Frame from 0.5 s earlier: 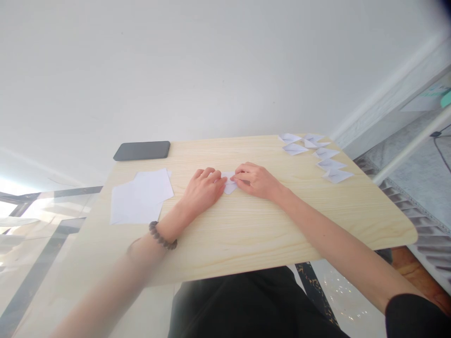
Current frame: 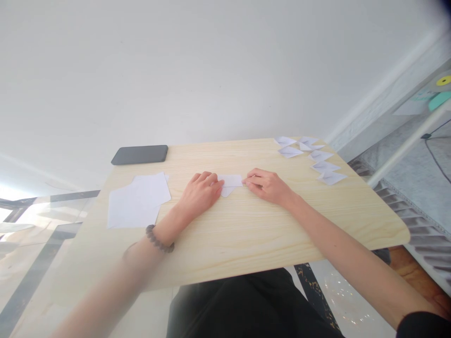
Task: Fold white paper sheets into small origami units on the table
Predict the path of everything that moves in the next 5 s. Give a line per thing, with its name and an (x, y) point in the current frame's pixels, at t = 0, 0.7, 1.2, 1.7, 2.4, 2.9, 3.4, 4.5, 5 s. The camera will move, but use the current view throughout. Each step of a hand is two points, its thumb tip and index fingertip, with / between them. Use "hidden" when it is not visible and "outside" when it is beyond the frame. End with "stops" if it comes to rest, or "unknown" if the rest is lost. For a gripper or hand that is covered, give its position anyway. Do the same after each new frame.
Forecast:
folded white paper: (228, 184) (220, 182) (220, 183) (218, 181) (221, 180) (228, 177) (224, 181) (229, 184) (221, 188)
left hand: (221, 189)/(224, 185) (216, 186)/(215, 176) (216, 183)/(212, 170) (219, 182)/(210, 166) (218, 181)/(212, 169) (214, 180)/(212, 173) (219, 184)/(217, 175) (220, 189)/(225, 181) (221, 187)/(218, 188)
right hand: (251, 184)/(245, 188) (226, 182)/(226, 174) (227, 180)/(226, 170) (225, 181)/(231, 182) (227, 180)/(234, 185) (237, 176)/(244, 181) (231, 180)/(237, 184) (236, 181)/(237, 184) (232, 187)/(233, 192)

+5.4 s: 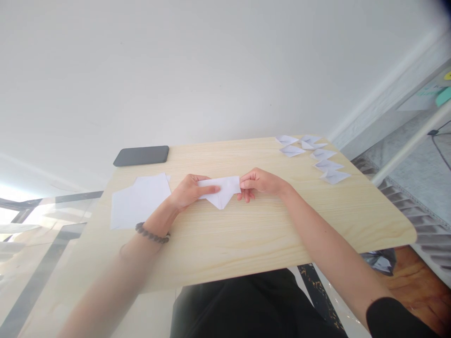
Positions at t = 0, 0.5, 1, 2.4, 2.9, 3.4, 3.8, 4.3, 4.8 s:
folded white paper: (221, 190) (224, 192) (223, 181) (222, 177) stops
left hand: (219, 189)/(217, 189) (218, 190)/(220, 189) (215, 183)/(218, 180) (213, 180)/(216, 180) (212, 179)/(215, 177) stops
right hand: (242, 186)/(240, 195) (234, 189)/(236, 198) (235, 179)/(238, 188) (231, 177)/(225, 174) (234, 176)/(227, 175) (236, 176)/(230, 173) (224, 179)/(227, 165) (231, 180)/(230, 159) (249, 178)/(242, 158)

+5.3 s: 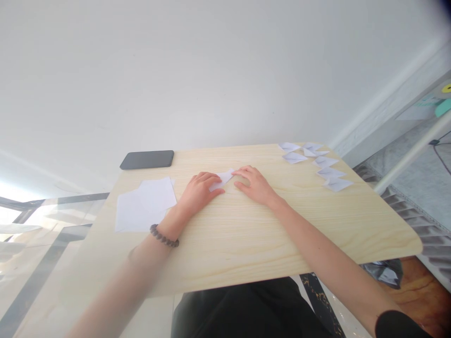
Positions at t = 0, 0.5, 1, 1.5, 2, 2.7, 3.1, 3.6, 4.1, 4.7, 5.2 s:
folded white paper: (221, 179) (222, 181) (223, 180) (223, 181) (233, 175) (234, 179) (226, 182) (226, 179) stops
left hand: (223, 191)/(222, 182) (217, 186)/(221, 183) (217, 185)/(220, 184) (214, 184)/(218, 186) (207, 180)/(211, 179) (212, 181)/(218, 180) (218, 185)/(223, 180) (213, 181)/(216, 179) (217, 186)/(220, 186) (220, 183)/(217, 176) (218, 182)/(219, 180)
right hand: (237, 184)/(231, 176) (229, 186)/(226, 183) (228, 183)/(226, 183) (230, 181)/(227, 183) (240, 176)/(238, 178) (237, 178)/(234, 180) (232, 182)/(229, 185) (239, 180)/(243, 180) (239, 170)/(239, 174) (233, 180)/(235, 180) (234, 183)/(231, 179)

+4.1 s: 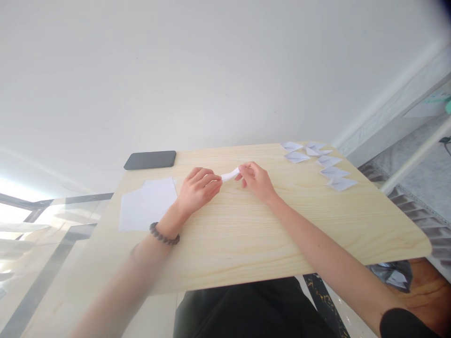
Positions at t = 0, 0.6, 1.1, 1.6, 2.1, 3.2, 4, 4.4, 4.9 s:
folded white paper: (228, 176) (224, 180) (225, 178) (226, 179) (224, 178) (226, 175) (222, 181) (214, 191) (212, 194)
left hand: (219, 185)/(221, 186) (221, 182)/(219, 175) (219, 182)/(220, 180) (223, 187)/(224, 180) (221, 183)/(221, 178) (215, 181)/(225, 173) (225, 181)/(226, 181) (223, 180)/(223, 183) (224, 182)/(223, 186)
right hand: (241, 170)/(241, 173) (235, 180)/(237, 179) (236, 182)/(232, 179) (235, 181)/(231, 179) (235, 180)/(229, 177) (237, 177)/(230, 177) (235, 182)/(230, 181) (234, 186)/(225, 183) (232, 188)/(226, 183)

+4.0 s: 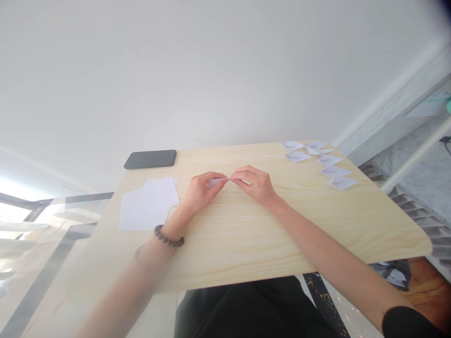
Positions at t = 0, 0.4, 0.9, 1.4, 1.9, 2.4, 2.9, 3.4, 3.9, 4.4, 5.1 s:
folded white paper: (223, 180) (215, 190) (213, 193) (216, 195) (216, 196) (216, 196) (215, 197) (227, 185) (229, 181) stops
left hand: (226, 181)/(227, 180) (224, 180)/(224, 182) (225, 181)/(224, 185) (227, 185)/(226, 189) (226, 187)/(225, 190) (227, 188)/(225, 191) (227, 188)/(226, 191) (226, 183)/(228, 179) (223, 182)/(218, 179) (220, 179)/(225, 181) (224, 185)/(224, 182)
right hand: (236, 181)/(231, 180) (235, 185)/(226, 182) (233, 188)/(227, 183) (235, 190)/(235, 197) (235, 191)/(235, 197) (236, 192)/(233, 198) (233, 190)/(235, 197) (237, 183)/(235, 181) (236, 186)/(234, 184) (238, 184)/(236, 183) (237, 183)/(236, 182)

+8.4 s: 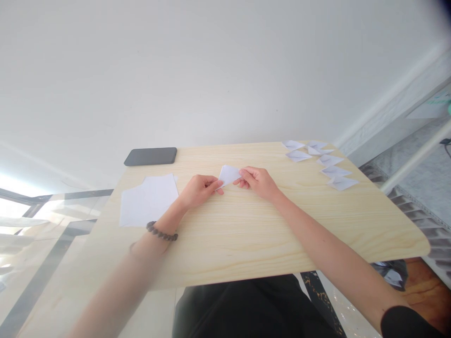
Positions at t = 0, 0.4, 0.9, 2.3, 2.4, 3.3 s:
folded white paper: (228, 176) (228, 175) (227, 176) (222, 193) (221, 194) (227, 172)
left hand: (222, 183)/(222, 192) (222, 181)/(220, 194) (222, 179)/(219, 193) (225, 181)/(215, 195) (224, 182)/(213, 196) (220, 177)/(223, 191)
right hand: (241, 171)/(236, 180) (240, 172)/(237, 184) (239, 173)/(239, 186) (234, 188)/(244, 201) (234, 188)/(244, 202) (239, 174)/(243, 187)

